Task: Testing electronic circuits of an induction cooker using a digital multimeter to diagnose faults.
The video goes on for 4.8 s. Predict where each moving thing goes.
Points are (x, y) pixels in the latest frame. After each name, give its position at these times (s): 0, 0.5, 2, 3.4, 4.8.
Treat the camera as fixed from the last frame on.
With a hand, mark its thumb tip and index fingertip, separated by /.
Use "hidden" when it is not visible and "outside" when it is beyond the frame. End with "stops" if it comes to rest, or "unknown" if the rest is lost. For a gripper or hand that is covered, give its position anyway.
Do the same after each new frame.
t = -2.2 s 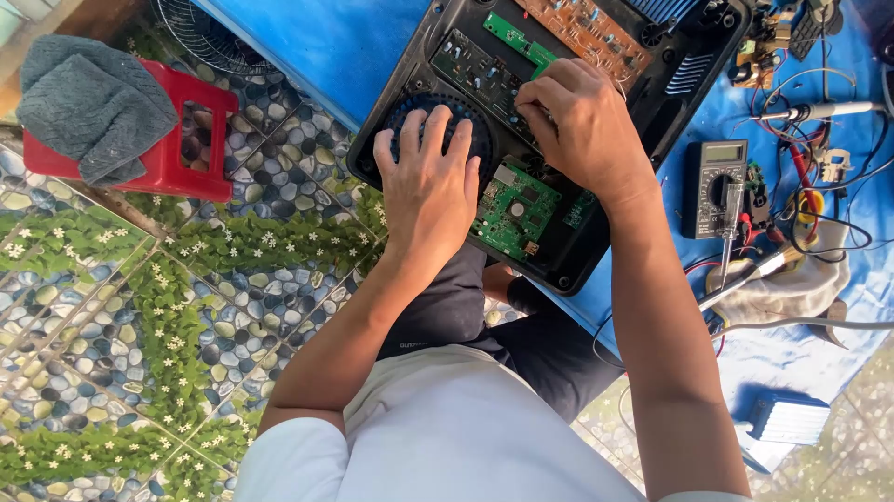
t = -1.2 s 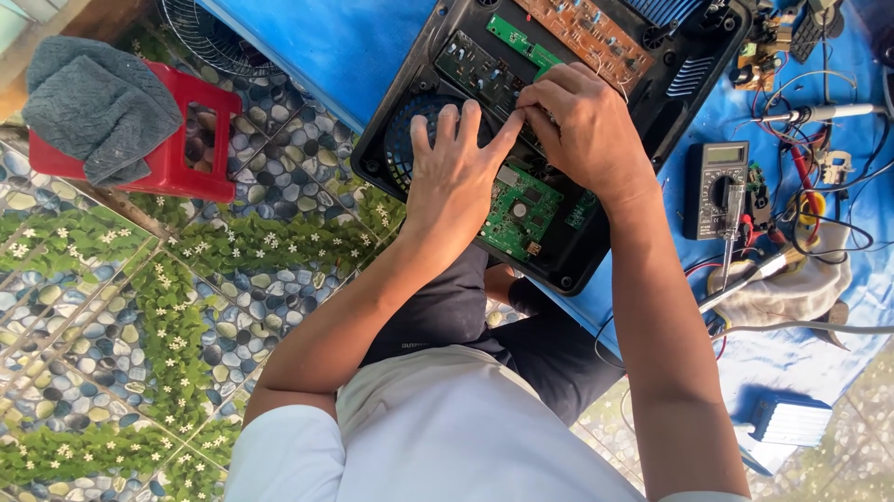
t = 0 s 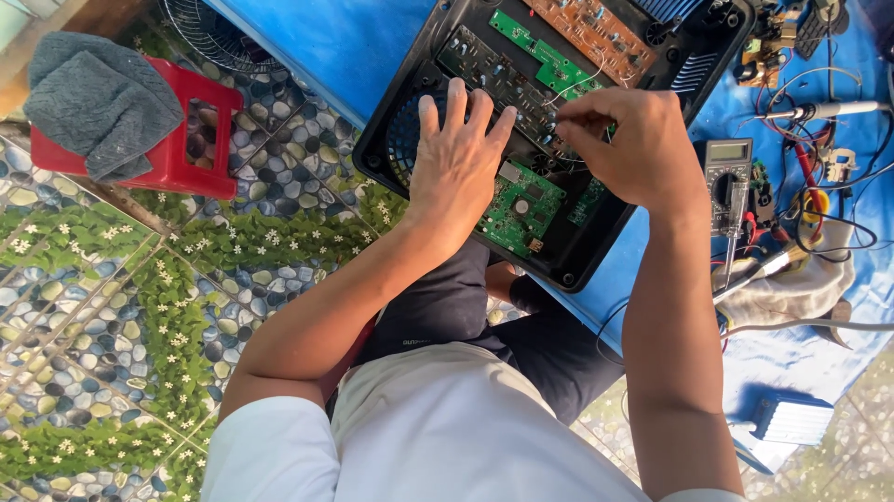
left hand: (462, 152)/(508, 106) (470, 152)/(508, 106) (476, 151)/(508, 112) (491, 141)/(509, 112) (488, 149)/(507, 110)
right hand: (566, 126)/(561, 117) (533, 144)/(531, 116) (512, 132)/(518, 105) (518, 137)/(519, 116) (516, 120)/(521, 103)

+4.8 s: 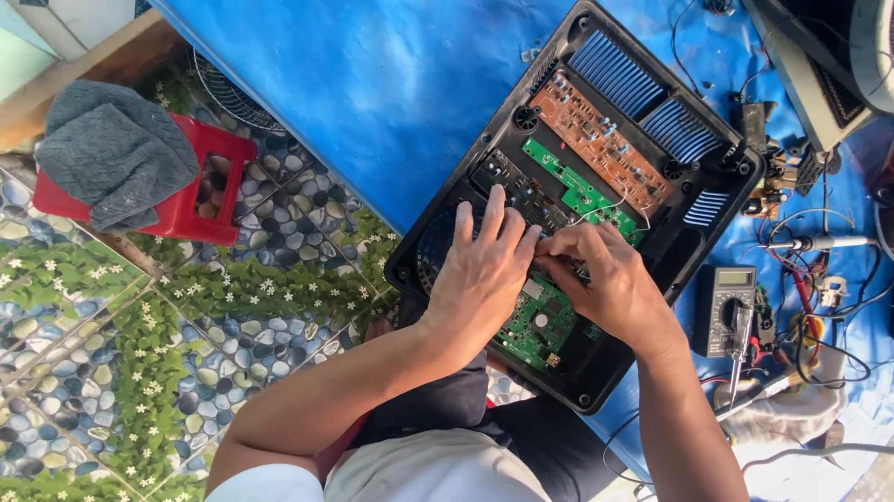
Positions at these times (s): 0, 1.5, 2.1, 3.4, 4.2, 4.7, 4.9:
thin white wire with red end: hidden hidden hidden (572, 262) (579, 272) (604, 276) (600, 278)
left hand: (509, 268)/(530, 234) (510, 270)/(536, 230) (517, 276)/(533, 229) (523, 273)/(536, 220) (516, 271)/(537, 221) (495, 252)/(532, 217) (547, 281)/(544, 226)
right hand: (543, 257)/(552, 249) (555, 279)/(561, 249) (544, 279)/(555, 255) (566, 270)/(559, 277) (564, 286)/(561, 277) (621, 265)/(630, 259) (610, 282)/(618, 276)

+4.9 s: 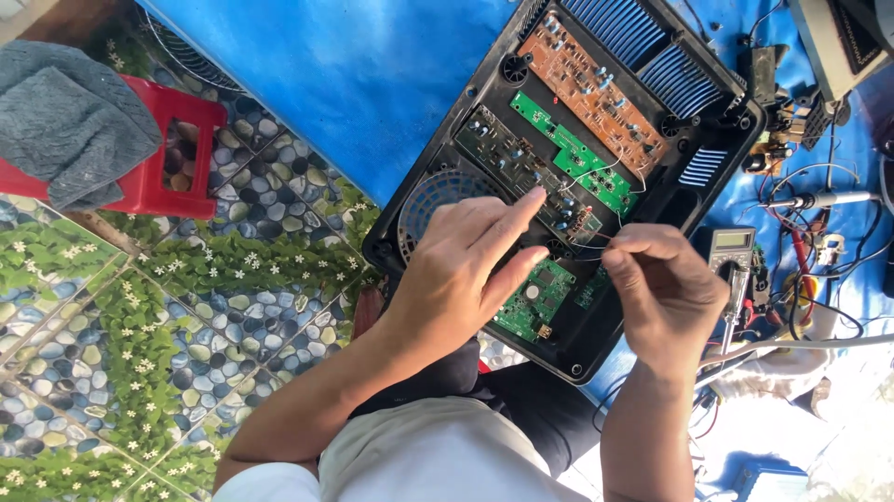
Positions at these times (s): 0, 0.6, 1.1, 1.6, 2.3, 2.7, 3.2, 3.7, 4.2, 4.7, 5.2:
red wire: hidden hidden hidden (804, 200) (804, 200) (811, 164) outside outside outside outside outside
left hand: (541, 255)/(538, 195) (563, 313)/(575, 307) (533, 355)/(546, 351) (549, 403)/(553, 391) (437, 337)/(432, 311) (430, 334)/(427, 316) (433, 334)/(430, 312) (436, 344)/(431, 314) (508, 401)/(513, 381) outside outside
right hand: (609, 254)/(618, 247) (581, 309)/(587, 315) (632, 382)/(631, 378) (829, 376)/(827, 370) (878, 197)/(872, 182) (806, 151)/(796, 150) outside outside outside outside outside

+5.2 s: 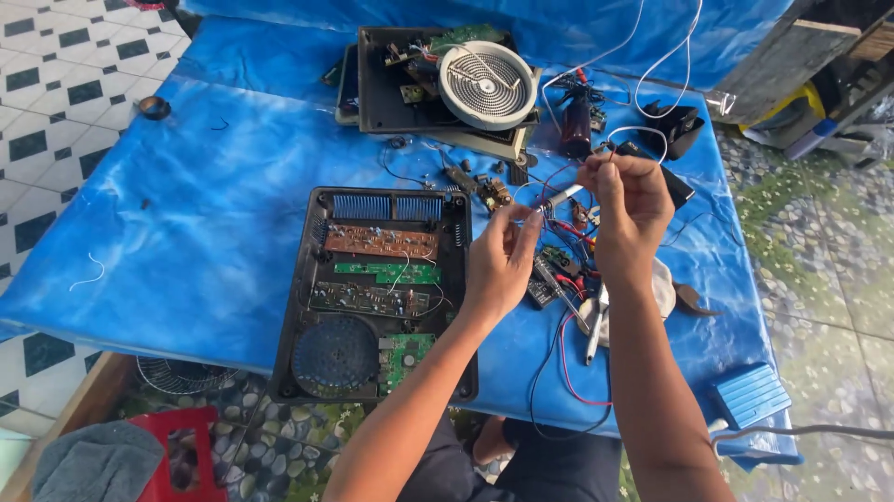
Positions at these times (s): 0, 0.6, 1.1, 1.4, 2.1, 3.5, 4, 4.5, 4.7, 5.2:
red wire: (556, 179) (557, 309) (539, 355) (684, 256) (452, 400) (447, 415) (422, 406) (392, 397) (383, 390) (380, 388)
left hand: (537, 218)/(532, 222) (506, 367)/(510, 357) (481, 438)/(484, 442) unknown
right hand: (608, 167)/(607, 164) (673, 166)/(673, 172) (657, 186)/(657, 191) (728, 186)/(726, 198) (445, 450)/(432, 444) (397, 321)/(389, 325) (393, 326)/(386, 325) stops

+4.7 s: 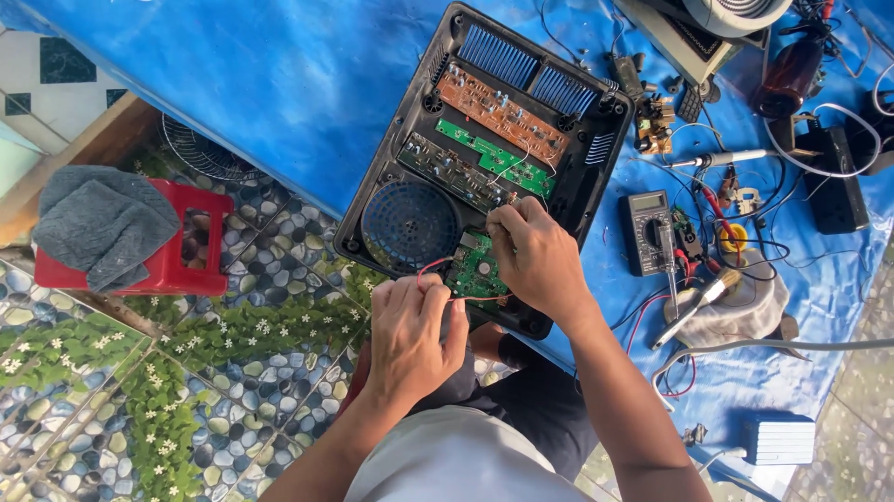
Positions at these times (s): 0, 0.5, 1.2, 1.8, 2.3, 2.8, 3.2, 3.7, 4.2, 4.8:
left hand: (463, 301)/(449, 301) (444, 271)/(435, 298) (438, 256)/(433, 284) (436, 267)/(431, 289) stops
right hand: (495, 226)/(493, 226) (493, 227)/(490, 230) (495, 228)/(491, 232) (493, 228)/(487, 230) (486, 218)/(481, 215) stops

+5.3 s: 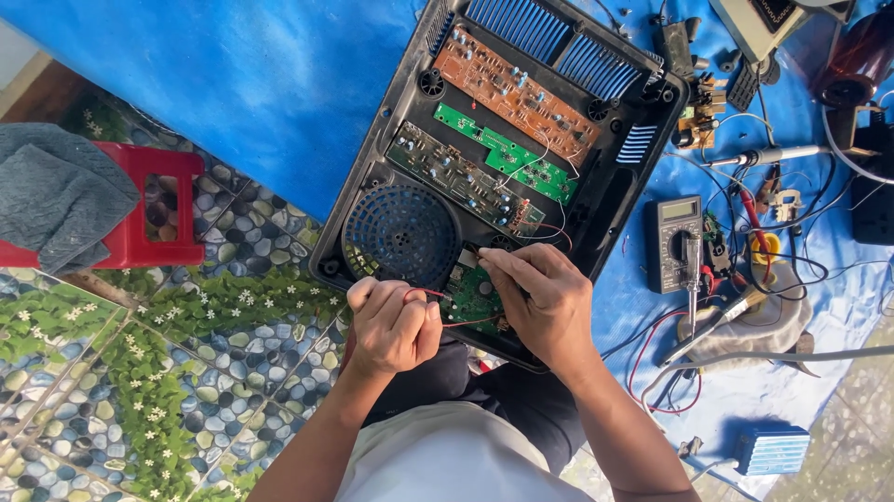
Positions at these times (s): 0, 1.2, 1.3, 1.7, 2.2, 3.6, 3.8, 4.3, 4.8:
red wire: (453, 325) (453, 323) (454, 324) (452, 320) (448, 323) (436, 303) (438, 301) stops
right hand: (489, 258)/(482, 247) (491, 257)/(488, 252) (493, 258)/(488, 257) (485, 243)/(469, 250) (465, 236)/(465, 254) (467, 241)/(468, 256) (458, 236)/(464, 248) (463, 239)/(465, 250) (475, 247)/(462, 245)

